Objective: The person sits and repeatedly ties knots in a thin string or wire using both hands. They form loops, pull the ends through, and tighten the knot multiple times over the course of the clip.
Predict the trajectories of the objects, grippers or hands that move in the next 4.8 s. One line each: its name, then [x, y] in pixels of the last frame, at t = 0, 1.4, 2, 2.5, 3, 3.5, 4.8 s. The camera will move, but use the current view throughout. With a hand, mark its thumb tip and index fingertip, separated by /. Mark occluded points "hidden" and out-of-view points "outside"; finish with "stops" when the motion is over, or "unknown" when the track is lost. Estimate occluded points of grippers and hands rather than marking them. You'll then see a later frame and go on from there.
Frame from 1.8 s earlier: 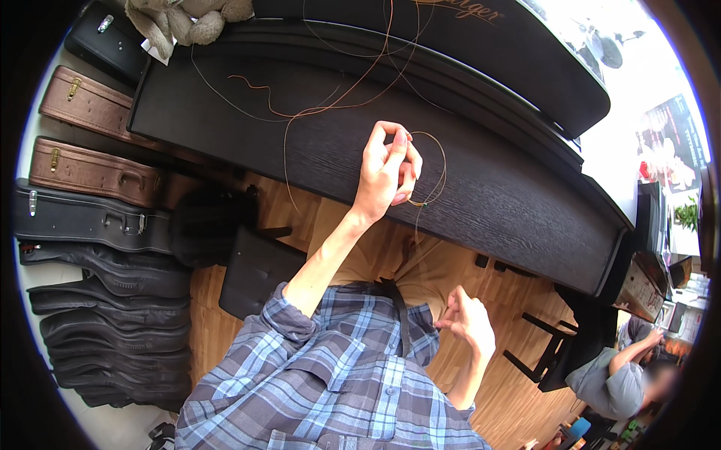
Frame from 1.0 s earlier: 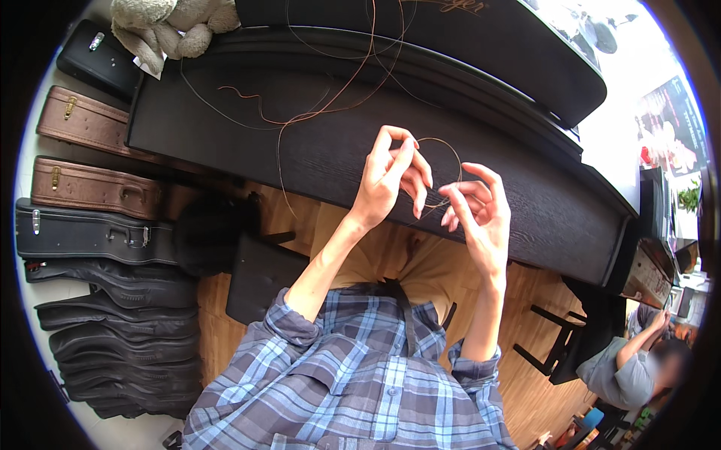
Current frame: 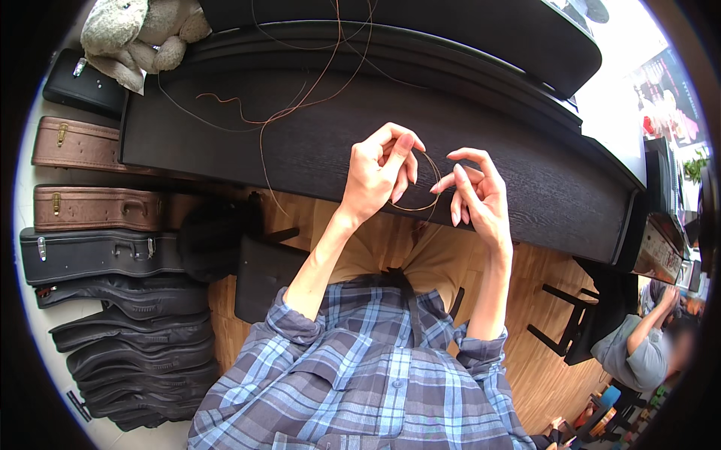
bronze guitar string with green ball end: [415, 180] [409, 176] [419, 174] [422, 179] [431, 175] [431, 170] [425, 171]
left hand: [411, 134]/[419, 150] [394, 125]/[410, 141] [401, 128]/[413, 143] [396, 126]/[406, 140] [405, 131]/[411, 144] [406, 133]/[414, 147] [390, 127]/[403, 143]
right hand: [459, 167]/[449, 156] [440, 201]/[436, 181] [486, 227]/[495, 203] [491, 313]/[489, 298] [526, 285]/[520, 289] [457, 173]/[454, 168] [438, 283]/[461, 269]

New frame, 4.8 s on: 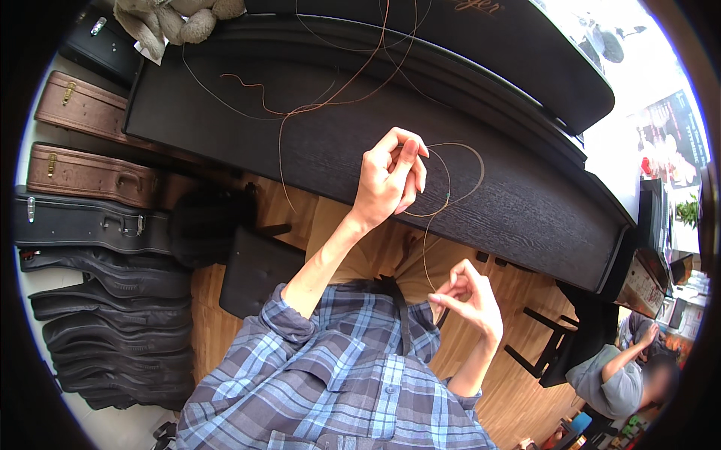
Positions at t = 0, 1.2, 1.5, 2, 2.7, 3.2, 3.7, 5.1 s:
bronze guitar string with green ball end: [437, 186] [419, 184] [418, 183] [414, 172] [406, 174] [419, 167] [431, 170] [428, 183]
left hand: [414, 139]/[422, 156] [400, 136]/[413, 152] [396, 135]/[411, 151] [383, 128]/[389, 128] [379, 126]/[402, 120] [382, 127]/[408, 133] [393, 131]/[413, 135] [389, 133]/[406, 139]
right hand: [433, 294]/[456, 283] [396, 254]/[423, 238] [403, 233]/[422, 230] [437, 269]/[394, 287] [387, 271]/[383, 268] [488, 288]/[477, 279] [466, 163]/[463, 153] [416, 217]/[469, 183]

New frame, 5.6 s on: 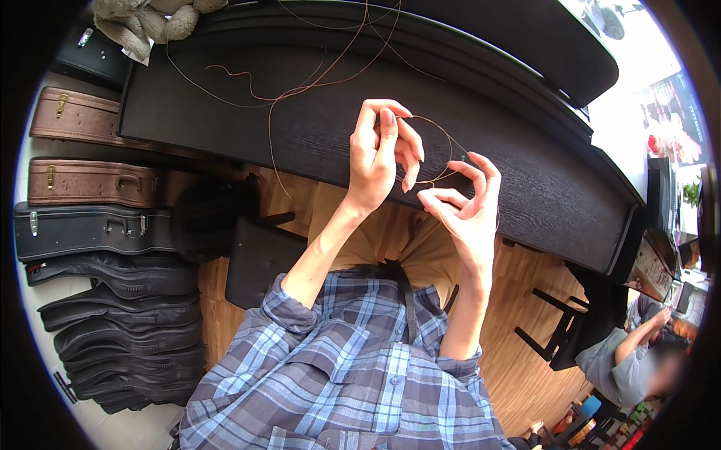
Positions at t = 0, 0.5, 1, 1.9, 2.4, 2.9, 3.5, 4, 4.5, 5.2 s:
bronze guitar string with green ball end: [431, 153] [434, 150] [435, 145] [447, 141] [435, 141] [423, 152] [433, 151] [440, 167] [437, 168] [439, 153]
left hand: [384, 109]/[403, 116] [387, 111]/[406, 115] [389, 111]/[405, 115] [403, 114]/[410, 112] [390, 111]/[403, 111] [384, 110]/[399, 111] [398, 114]/[413, 110] [417, 124]/[432, 129] [413, 126]/[432, 134] [405, 115]/[424, 125]
right hand: [425, 197]/[471, 152] [421, 187]/[487, 148] [415, 183]/[479, 150] [430, 171]/[485, 142] [430, 252]/[465, 216] [436, 304]/[448, 284] [476, 201]/[478, 180] [457, 181]/[465, 174] [457, 179]/[456, 170] [474, 184]/[478, 184]

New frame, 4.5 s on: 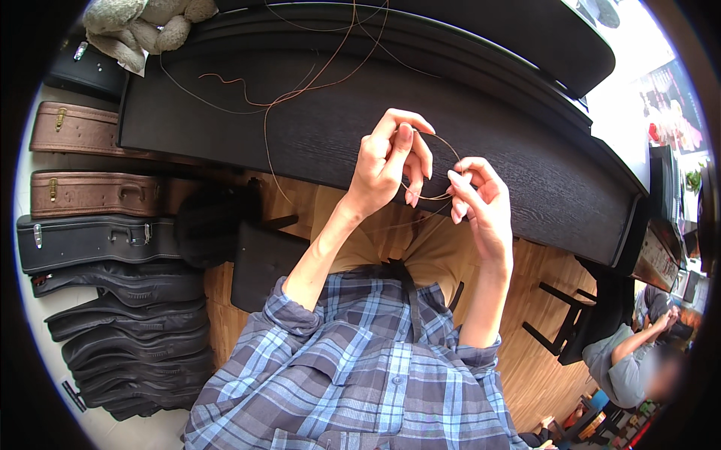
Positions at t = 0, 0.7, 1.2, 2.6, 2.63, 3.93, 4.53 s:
bronze guitar string with green ball end: [433, 166] [434, 150] [436, 155] [435, 157] [436, 157] [429, 154] [425, 155]
left hand: [406, 124]/[427, 132] [398, 115]/[418, 123] [428, 134]/[423, 123] [447, 172]/[430, 132] [447, 172]/[429, 131] [442, 163]/[423, 125] [441, 156]/[422, 124]
right hand: [454, 176]/[454, 167] [472, 181]/[476, 180] [479, 190]/[491, 168] [470, 168]/[478, 161] [468, 170]/[473, 165] [462, 162]/[469, 159] [453, 165]/[450, 157]

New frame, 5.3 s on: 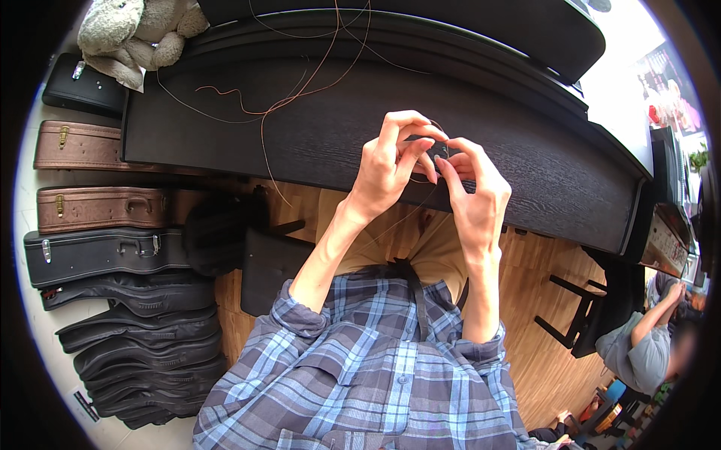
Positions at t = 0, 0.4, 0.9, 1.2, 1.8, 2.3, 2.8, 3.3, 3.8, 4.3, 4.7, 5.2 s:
left hand: [427, 140]/[423, 122] [427, 138]/[423, 122] [424, 132]/[419, 119] [404, 119]/[411, 117] [430, 135]/[418, 94] [382, 107]/[401, 128] [393, 114]/[412, 137] [400, 112]/[415, 138] [404, 114]/[416, 139] [406, 115]/[416, 139] [410, 116]/[419, 142] [404, 116]/[415, 142]
right hand: [444, 163]/[450, 143] [447, 165]/[446, 145] [448, 161]/[443, 146] [456, 155]/[463, 149] [454, 155]/[453, 147] [465, 152]/[467, 147] [448, 149]/[442, 145] [444, 156]/[453, 140] [452, 151]/[459, 149] [451, 143]/[456, 147] [461, 153]/[462, 154] [477, 151]/[457, 158]

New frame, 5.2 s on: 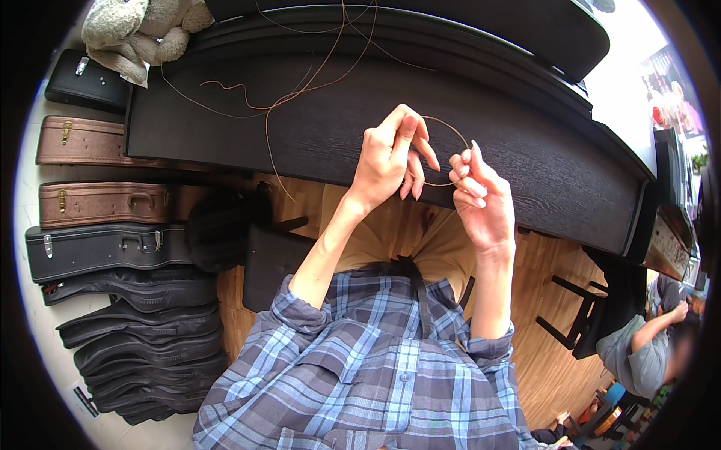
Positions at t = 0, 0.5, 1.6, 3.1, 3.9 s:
bronze guitar string with green ball end: [438, 151] [433, 140] [463, 141] [461, 157] [466, 147]
left hand: [409, 111]/[420, 137] [406, 109]/[420, 134] [434, 148]/[434, 146] [449, 189]/[449, 186] [444, 171]/[437, 176]
right hand: [482, 148]/[462, 154] [490, 154]/[490, 145] [463, 183]/[455, 178] [472, 171]/[488, 162] [452, 189]/[470, 155]

